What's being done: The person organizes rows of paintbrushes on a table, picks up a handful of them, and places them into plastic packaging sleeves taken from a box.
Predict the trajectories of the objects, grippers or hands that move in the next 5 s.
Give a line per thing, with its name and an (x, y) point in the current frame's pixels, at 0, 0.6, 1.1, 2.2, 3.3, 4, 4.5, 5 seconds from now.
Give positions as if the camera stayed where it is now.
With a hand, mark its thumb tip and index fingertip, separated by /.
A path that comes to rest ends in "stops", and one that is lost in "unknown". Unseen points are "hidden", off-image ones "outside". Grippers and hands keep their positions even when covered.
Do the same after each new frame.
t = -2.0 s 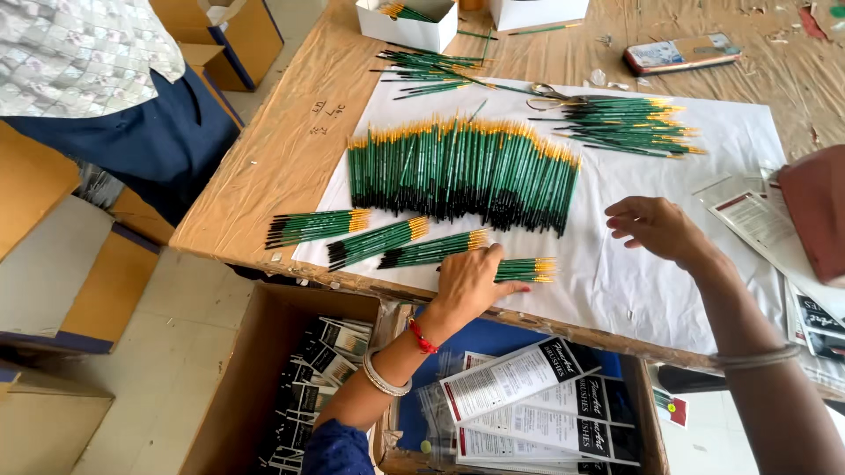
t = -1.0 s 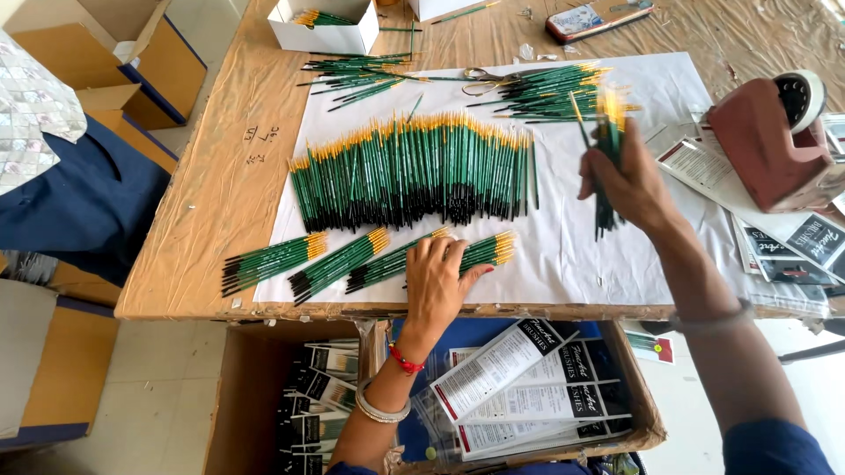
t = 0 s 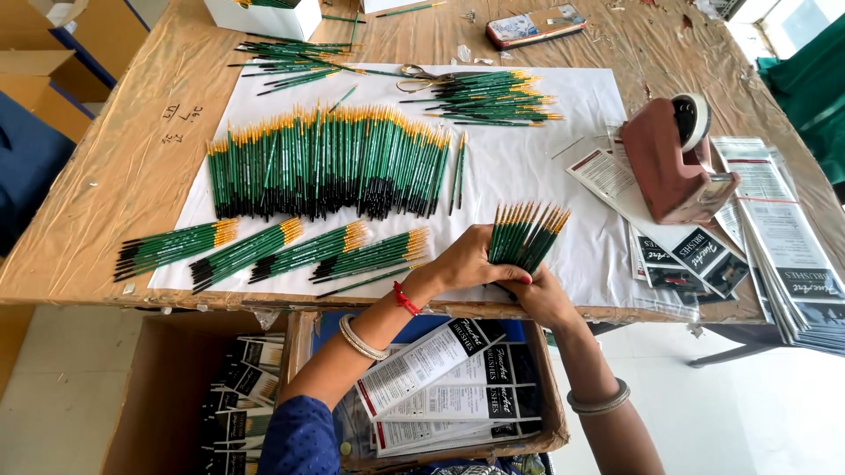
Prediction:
left hand: (526, 281)/(524, 260) (524, 263)/(529, 223) (490, 212)/(504, 210) (521, 261)/(531, 253) (530, 274)/(524, 257) (526, 267)/(528, 253) (521, 256)/(525, 251) (525, 266)/(526, 255)
right hand: (499, 276)/(490, 268) (498, 272)/(494, 258) (494, 273)/(490, 261) (491, 274)/(493, 248) (494, 277)/(488, 266) stops

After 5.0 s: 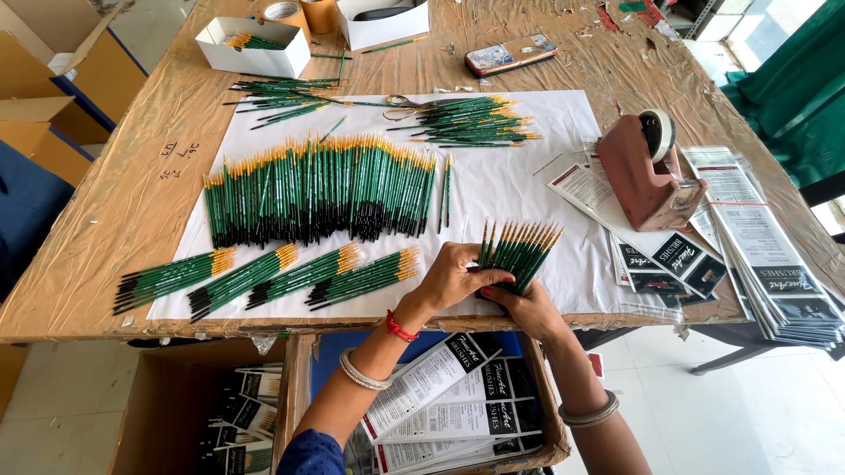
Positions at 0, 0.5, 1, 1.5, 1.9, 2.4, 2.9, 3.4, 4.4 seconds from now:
bunch of green paintbrushes: (511, 260) (503, 257) (498, 255) (496, 254) (494, 255) (496, 255) (494, 256) (507, 245) (509, 245)
left hand: (509, 277)/(509, 266) (515, 281)/(516, 272) (508, 272)/(513, 268) (517, 278)/(518, 265) (512, 275)/(521, 260) (515, 279)/(517, 268) (512, 278)/(520, 262) (481, 228)/(479, 216) (507, 225)/(504, 224)
right hand: (488, 288)/(482, 279) (483, 290)/(481, 277) (480, 288)/(478, 278) (482, 291)/(478, 281) (481, 290)/(477, 279) (482, 292)/(480, 275) (480, 293)/(476, 278) (483, 275)/(475, 269) (488, 272)/(484, 256)

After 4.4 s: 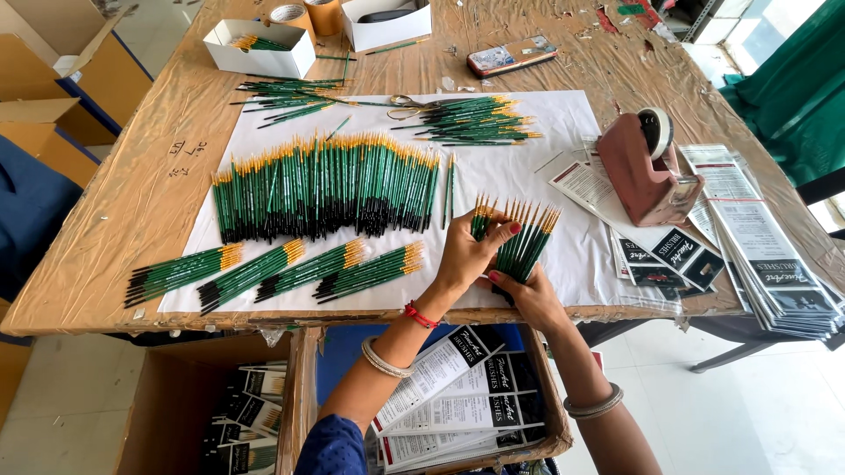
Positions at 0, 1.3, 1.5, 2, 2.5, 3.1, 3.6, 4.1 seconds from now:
bunch of green paintbrushes: (515, 247) (502, 247) (482, 237) (469, 256) (450, 273) (450, 275) (451, 267) (426, 266)
bunch of green paintbrushes: hidden hidden hidden hidden hidden (459, 198) (569, 181) (515, 263)
small bunch of green paintbrushes: hidden (526, 255) (535, 259) (571, 238) (486, 191) (457, 185) hidden hidden
left hand: (515, 227)/(511, 227) (524, 240)/(520, 233) (505, 223)/(508, 229) (492, 262)/(466, 261) (496, 291)/(463, 268) (487, 284)/(461, 263) (484, 274)/(460, 249) (475, 248)/(480, 231)
right hand: (494, 274)/(490, 258) (492, 280)/(480, 263) (496, 279)/(489, 275) (550, 250)/(526, 251) (472, 201)/(486, 212) (450, 191)/(466, 194) (552, 174)/(554, 155) (495, 290)/(487, 287)

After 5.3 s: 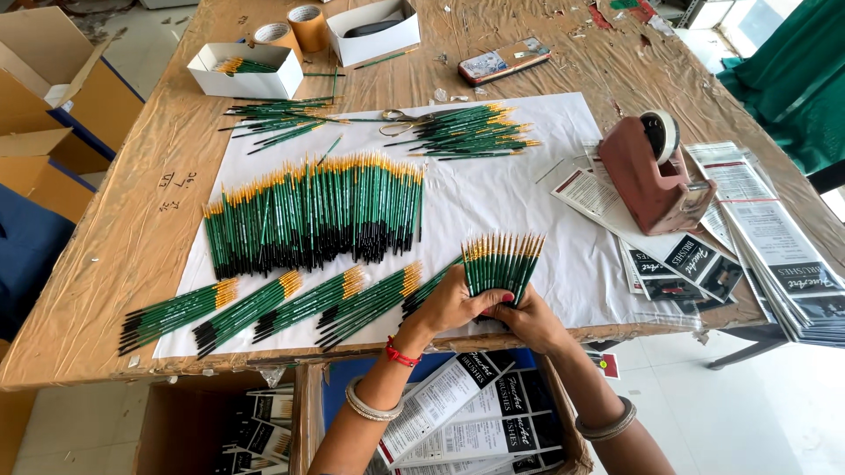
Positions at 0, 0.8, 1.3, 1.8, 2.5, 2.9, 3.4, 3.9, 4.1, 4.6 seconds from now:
single green paintbrush: hidden hidden hidden hidden hidden hidden hidden (472, 251) (420, 252) (449, 239)
left hand: (508, 295)/(506, 292) (508, 301)/(510, 290) (508, 305)/(506, 297) (505, 298)/(504, 293) (506, 297)/(508, 290) (465, 243)/(471, 235) (481, 249)/(475, 241) (475, 247)/(474, 238) (416, 220)/(427, 220) (484, 251)/(482, 241)

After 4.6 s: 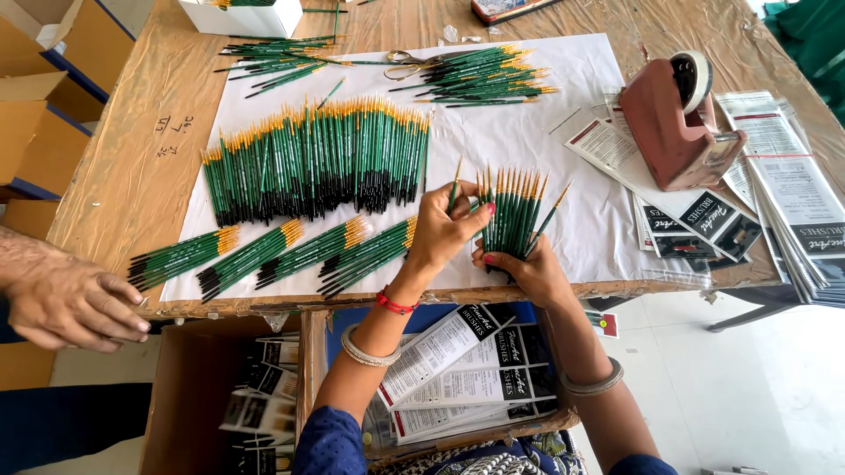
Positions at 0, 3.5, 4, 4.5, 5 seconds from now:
bunch of green paintbrushes: (511, 220) hidden hidden (640, 300) (587, 270)
single green paintbrush: (453, 195) (243, 78) (227, 86) (391, 50) hidden
left hand: (489, 208)/(488, 198) (223, 77)/(224, 78) (205, 84)/(208, 89) (380, 56)/(390, 53) (498, 143)/(488, 141)

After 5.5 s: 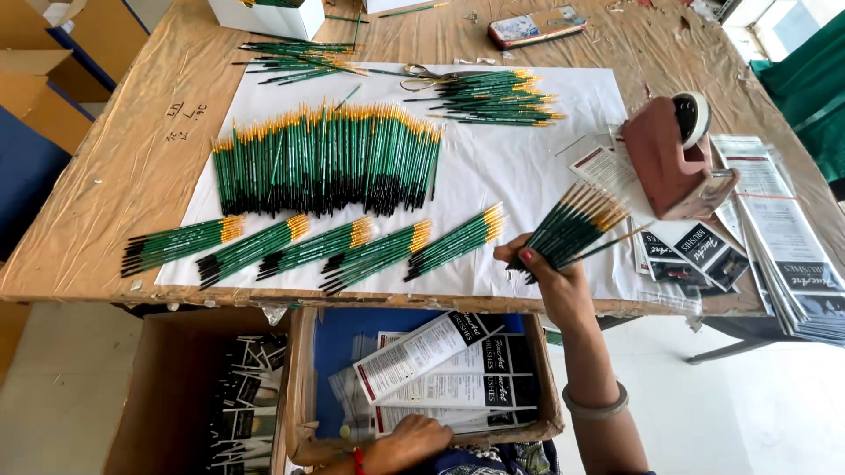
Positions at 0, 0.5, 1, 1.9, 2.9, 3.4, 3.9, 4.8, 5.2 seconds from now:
bunch of green paintbrushes: (565, 234) (536, 224) (533, 223) (531, 226) (540, 222) (539, 225) (490, 210) (477, 214) (538, 237)
small bunch of green paintbrushes: hidden hidden hidden hidden hidden hidden (548, 229) (590, 231) (657, 225)
left hand: (430, 453)/(443, 441) (508, 225)/(517, 209) (555, 236)/(557, 221) (524, 203)/(534, 183) (515, 197)/(515, 202) (536, 206)/(531, 204) (515, 189)/(517, 202) (507, 207)/(506, 221) (561, 250)/(530, 234)
right hand: (526, 252)/(512, 249) (508, 254)/(499, 246) (502, 254)/(495, 251) (502, 252)/(495, 242) (509, 250)/(502, 231) (508, 253)/(504, 239) (511, 252)/(501, 232) (537, 238)/(526, 216) (653, 236)/(615, 223)

